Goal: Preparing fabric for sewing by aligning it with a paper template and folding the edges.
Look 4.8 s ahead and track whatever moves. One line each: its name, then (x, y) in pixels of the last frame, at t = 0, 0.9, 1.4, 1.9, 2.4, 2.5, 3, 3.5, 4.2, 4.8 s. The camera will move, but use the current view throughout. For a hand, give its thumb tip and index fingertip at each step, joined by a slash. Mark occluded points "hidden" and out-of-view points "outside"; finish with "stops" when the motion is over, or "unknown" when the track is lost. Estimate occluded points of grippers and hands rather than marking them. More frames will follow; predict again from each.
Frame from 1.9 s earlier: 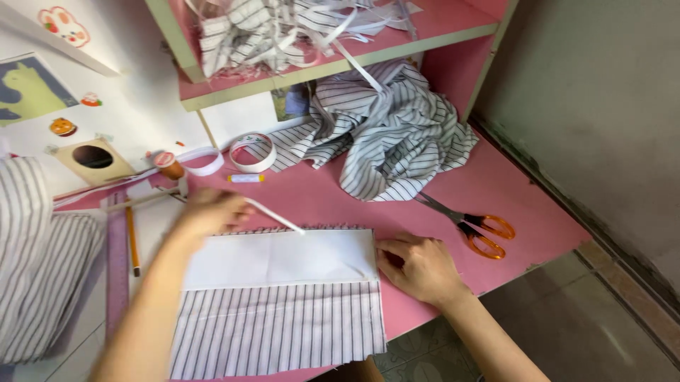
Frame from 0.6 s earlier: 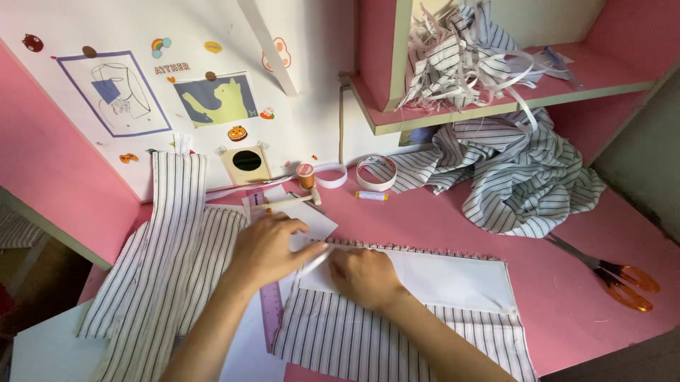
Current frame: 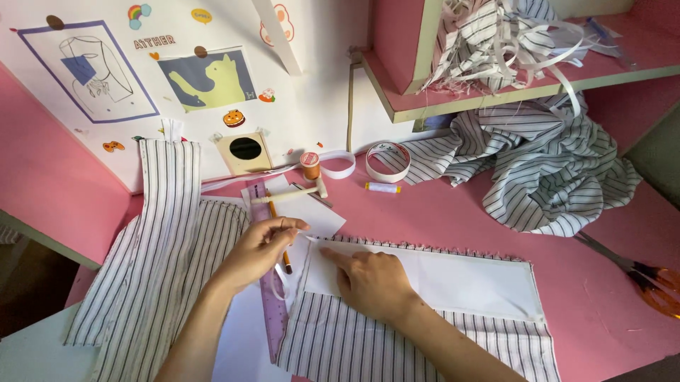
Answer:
white tape backing strips: (285, 262) (283, 250) (293, 254) (281, 247) hidden hidden hidden hidden hidden (294, 245)
left hand: (293, 231)/(310, 229) (281, 224)/(279, 238) (302, 250)/(314, 244) (300, 251)/(303, 231) (304, 250)/(314, 241) (303, 251)/(314, 244) (305, 249)/(315, 240) stops

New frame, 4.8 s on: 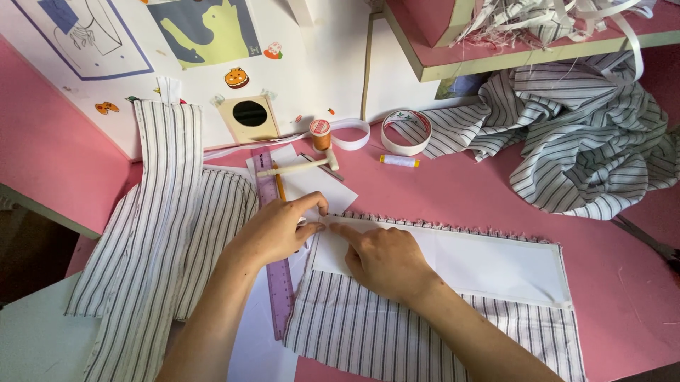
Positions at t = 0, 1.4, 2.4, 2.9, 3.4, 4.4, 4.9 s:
white tape backing strips: (302, 221) (297, 221) (312, 216) (284, 257) (249, 312) (299, 271) (285, 283)
left hand: (317, 229)/(325, 216) (316, 228)/(324, 217) (312, 222)/(320, 221) (294, 265)/(300, 264) (248, 290)/(240, 306) (310, 274)/(312, 272) (306, 278)/(302, 279)
right hand: (355, 248)/(338, 230) (354, 246)/(337, 228) (351, 247)/(343, 235) (341, 255)/(344, 241) (341, 256)/(338, 227) (341, 258)/(338, 233) (336, 260)/(336, 230)

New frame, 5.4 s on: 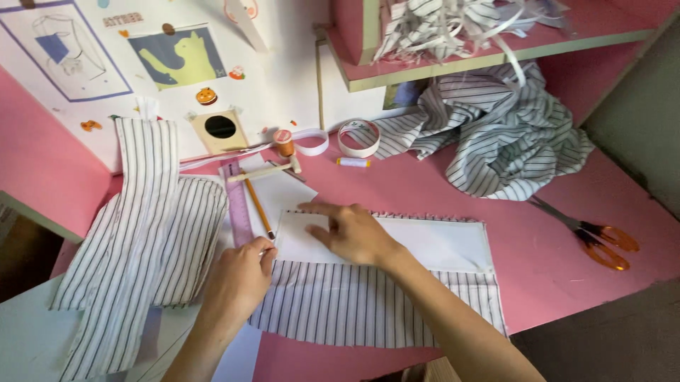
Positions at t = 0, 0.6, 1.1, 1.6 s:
white tape backing strips: hidden hidden (324, 243) outside
left hand: (274, 253)/(273, 253) (510, 269)/(487, 266) (342, 245)/(340, 253) outside
right hand: (309, 230)/(298, 208) (529, 262)/(507, 250) (522, 262)/(478, 249) (504, 253)/(474, 250)

